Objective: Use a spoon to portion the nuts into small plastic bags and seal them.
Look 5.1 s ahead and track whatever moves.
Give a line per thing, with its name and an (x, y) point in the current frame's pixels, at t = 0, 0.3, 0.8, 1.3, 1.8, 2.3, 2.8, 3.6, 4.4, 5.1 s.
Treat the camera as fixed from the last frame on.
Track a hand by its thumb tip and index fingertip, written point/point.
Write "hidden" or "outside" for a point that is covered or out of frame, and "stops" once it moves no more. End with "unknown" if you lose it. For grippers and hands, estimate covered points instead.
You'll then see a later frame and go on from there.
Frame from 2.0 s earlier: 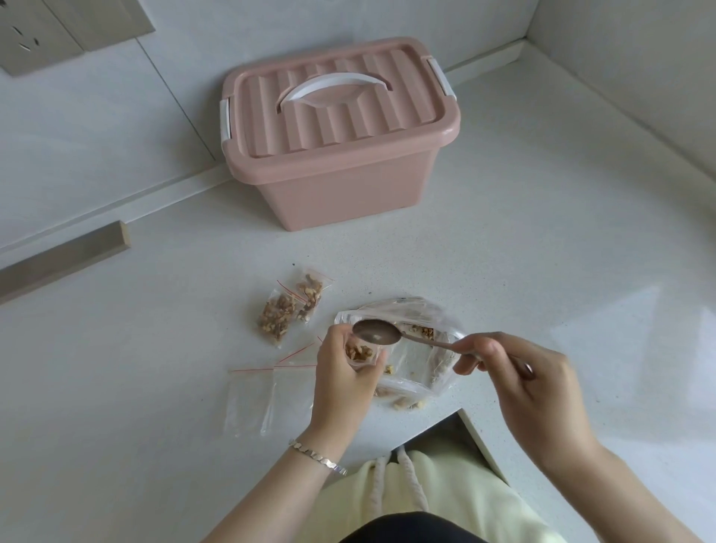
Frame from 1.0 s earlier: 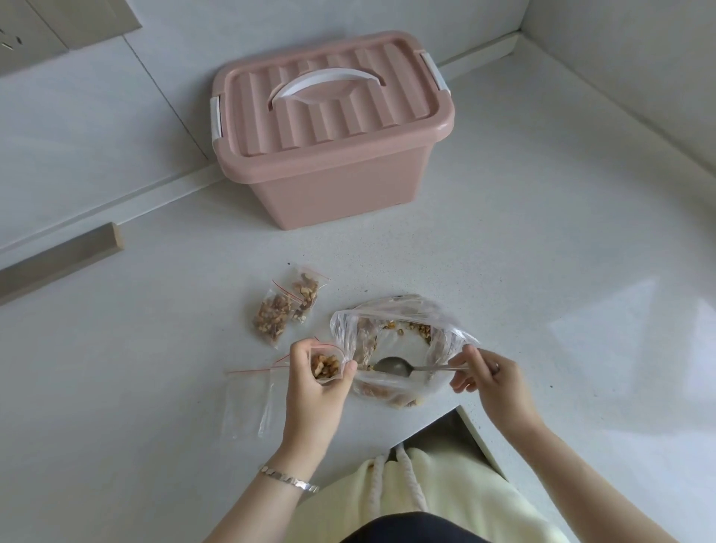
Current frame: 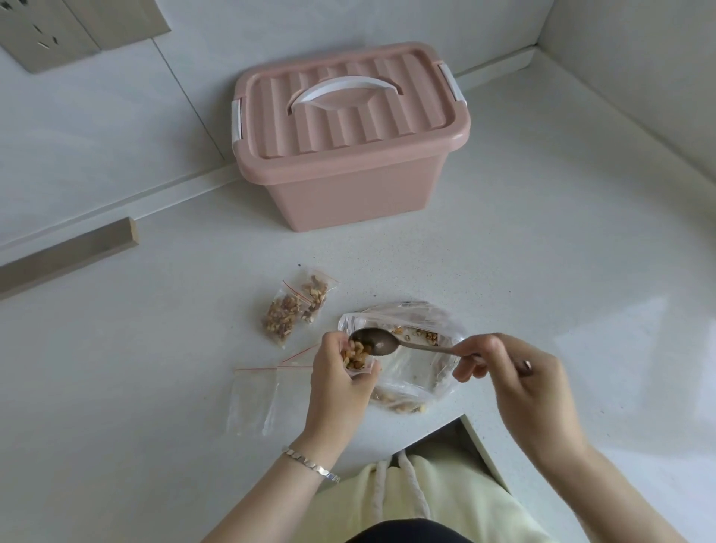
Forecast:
metal spoon: (431, 348) (416, 357) (439, 324) (420, 341) (406, 360) (420, 362) (445, 345) (461, 356) (459, 360) (466, 336)
small zip bag: (356, 356) (358, 364) (271, 323) (262, 314) stops
small zip bag: (252, 401) (252, 401) (252, 401) (252, 401) (254, 401) (226, 351) (383, 336) (399, 325) (408, 342) (411, 337)
left hand: (379, 357)/(359, 344) (381, 360)/(362, 343) (293, 319)/(275, 316) (279, 327)/(243, 284) (252, 395)/(244, 379) (226, 354)/(230, 352) (386, 345)/(395, 336) (408, 338)/(413, 339) (409, 351)/(421, 363) (455, 386)/(418, 280)
right hand: (477, 332)/(450, 354) (456, 345)/(431, 345) (496, 302)/(466, 335) (462, 318)/(443, 352) (443, 331)/(433, 371) (451, 315)/(428, 355) (390, 350)/(393, 353) (403, 353)/(396, 338) (412, 353)/(411, 370) (414, 334)/(420, 345)

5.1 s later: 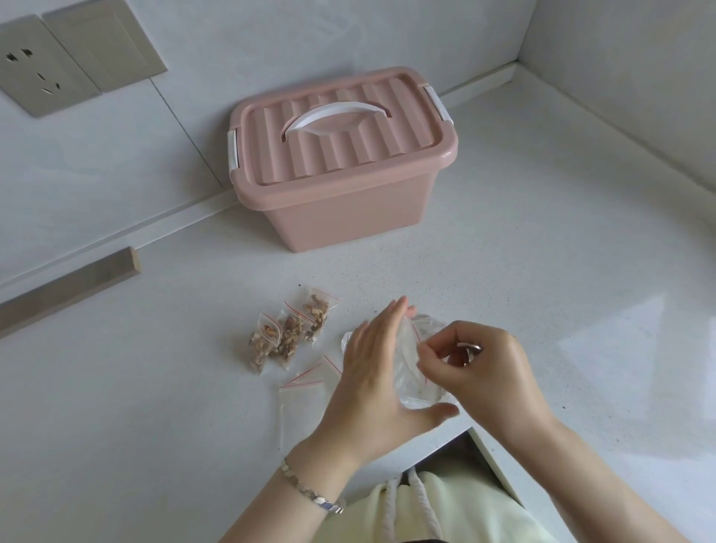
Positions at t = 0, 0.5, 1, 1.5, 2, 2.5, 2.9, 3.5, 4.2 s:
metal spoon: (467, 350) (442, 359) (431, 391) (438, 385) (459, 371) (447, 403) (442, 392) (453, 353) (447, 369)
small zip bag: (412, 356) (401, 363) (395, 370) (389, 371) (355, 395) (374, 402) (365, 400) (365, 369) (354, 383)
left hand: (459, 401)/(416, 297) (430, 369)/(404, 332) (413, 372)/(402, 338) (411, 371)/(395, 344) (378, 403)/(367, 387) (400, 408)/(388, 396) (388, 404)/(379, 392) (395, 373)/(372, 352) (373, 386)/(355, 372)
right hand: (416, 351)/(422, 362) (411, 361)/(419, 371) (387, 393)/(369, 376) (395, 379)/(376, 364) (479, 348)/(467, 375) (481, 376)/(460, 401) (487, 374)/(457, 392) (524, 322)/(479, 351) (478, 352)/(458, 368)

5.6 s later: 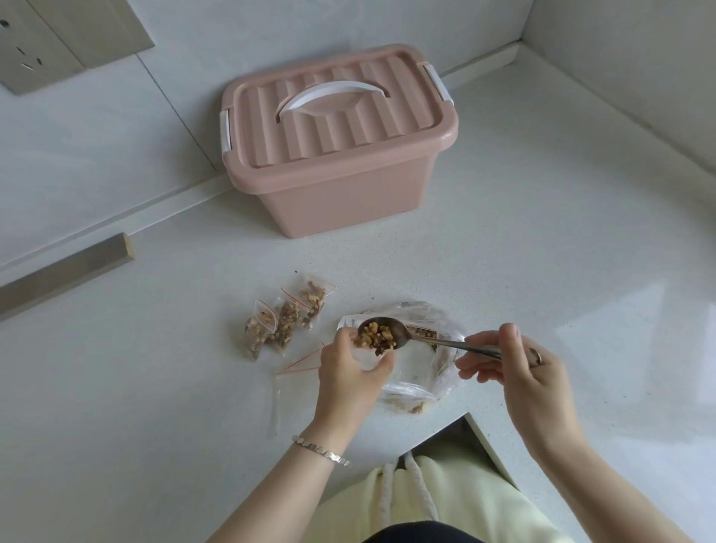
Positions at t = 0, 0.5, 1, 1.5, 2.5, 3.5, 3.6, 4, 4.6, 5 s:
metal spoon: (445, 344) (433, 358) (451, 348) (435, 342) (465, 346) (433, 351) (453, 340) (438, 360) (429, 386) (457, 354)
small zip bag: (368, 356) (370, 355) (344, 359) (341, 359) (358, 364) (355, 368) (348, 363) (333, 376) (346, 376) (351, 363)
left hand: (396, 353)/(372, 335) (399, 353)/(378, 335) (368, 359)/(352, 350) (364, 358)/(347, 348) (380, 366)/(362, 353) (382, 367)/(364, 347) (374, 365)/(355, 348) (354, 377)/(339, 365) (369, 382)/(353, 367) (370, 369)/(359, 353)
right hand: (506, 325)/(463, 344) (484, 359)/(449, 366) (484, 337)/(461, 352) (461, 343)/(440, 348) (525, 320)/(485, 344) (487, 329)/(450, 358) (510, 318)/(466, 346) (464, 354)/(446, 366) (464, 363)/(439, 384) (509, 330)/(475, 353)

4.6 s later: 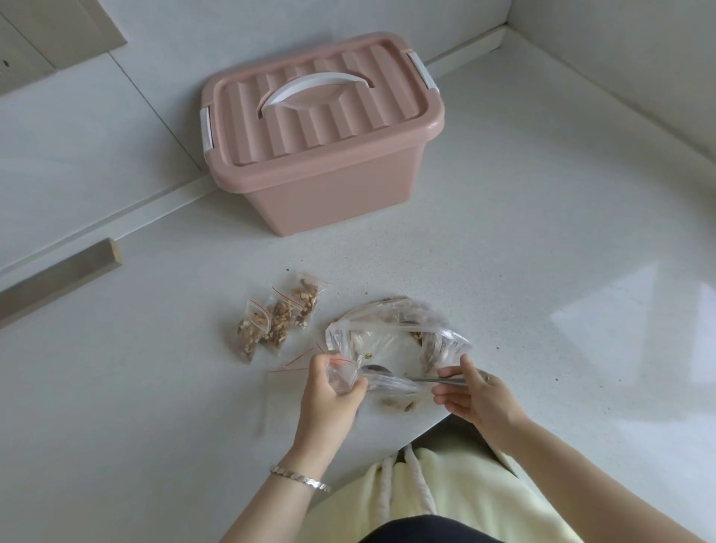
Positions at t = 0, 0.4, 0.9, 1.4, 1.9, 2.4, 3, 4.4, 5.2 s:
metal spoon: (425, 380) (451, 346) (417, 352) (438, 349) (405, 348) (437, 360) (449, 331) (446, 354) (422, 368)
small zip bag: (341, 374) (345, 361) (357, 360) (320, 358) (329, 362) (330, 362) (359, 357) (314, 369) (318, 368)
left hand: (365, 379)/(348, 364) (365, 366)/(353, 350) (375, 357)/(358, 339) (338, 357)/(325, 347) (348, 366)/(332, 349) (347, 364)/(333, 351) (376, 361)/(356, 344) (334, 367)/(319, 351) (338, 368)/(324, 355)
right hand: (460, 355)/(436, 377) (503, 321)/(470, 345) (466, 345)/(432, 363) (468, 331)/(447, 350) (429, 336)/(409, 347) (476, 339)/(448, 358) (515, 292)/(469, 328) (471, 325)/(456, 351) (460, 342)/(436, 364)

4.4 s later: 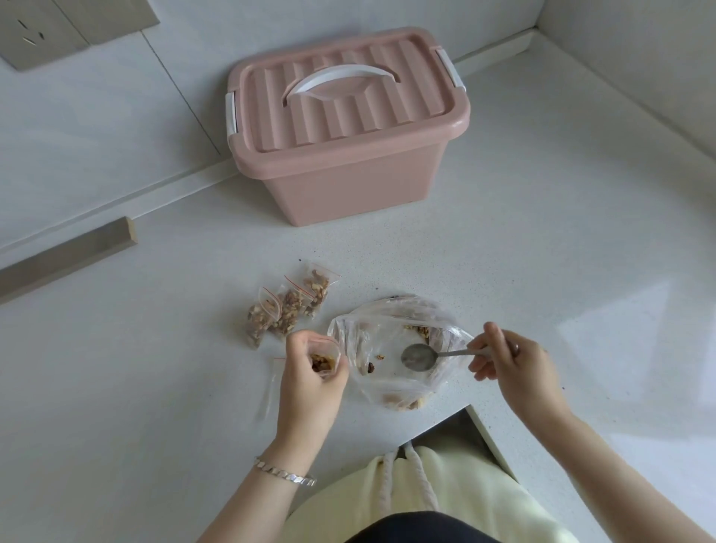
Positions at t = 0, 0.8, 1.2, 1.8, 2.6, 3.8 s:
metal spoon: (456, 353) (429, 366) (459, 339) (449, 336) (406, 354) (420, 347)
small zip bag: (323, 358) (327, 358) (348, 360) (343, 356) (346, 349) (355, 351)
left hand: (343, 358)/(329, 340) (346, 360)/(335, 345) (364, 364)/(348, 345) (358, 358)/(345, 342) (362, 359)/(351, 340) (371, 362)/(358, 336)
right hand: (483, 326)/(466, 351) (469, 343)/(444, 363) (517, 311)/(481, 338) (495, 312)/(463, 341) (432, 338)/(412, 355) (473, 334)/(436, 358)

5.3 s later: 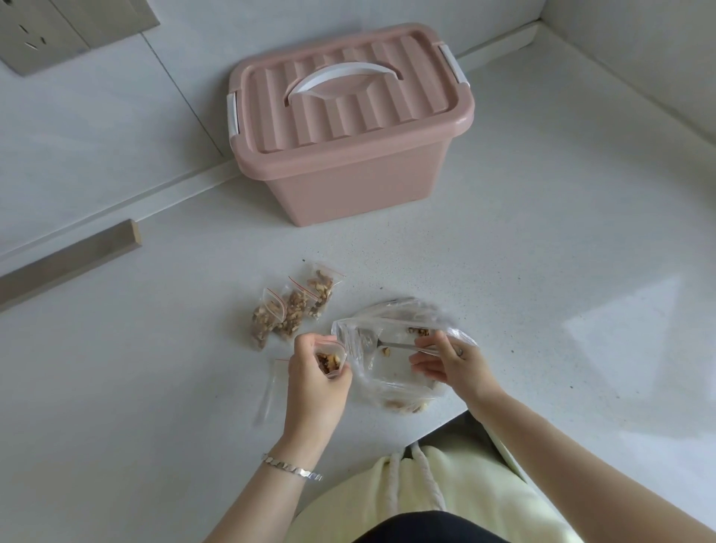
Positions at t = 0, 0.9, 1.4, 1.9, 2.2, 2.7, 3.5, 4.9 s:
metal spoon: (408, 347) (459, 357) (416, 351) (413, 329) (415, 339) (423, 336) (524, 321) (524, 321)
small zip bag: (329, 359) (342, 363) (352, 360) (298, 354) (250, 339) (253, 351) stops
large clear plastic bag of nuts: (398, 355) (398, 355) (398, 355) (398, 355) (398, 355) (398, 355) (424, 354) (451, 313)
left hand: (347, 362)/(339, 342) (357, 368)/(349, 348) (374, 360)/(360, 341) (313, 352)/(305, 342) (261, 344)/(252, 334) (360, 342)/(314, 312) (365, 308)/(352, 295) (453, 322)/(410, 321)
right hand: (433, 332)/(413, 347) (506, 333)/(476, 354) (458, 334)/(431, 361) (475, 311)/(434, 330) (452, 323)/(440, 348) (429, 313)/(430, 340) (448, 320)/(423, 318) (462, 248)/(457, 260)

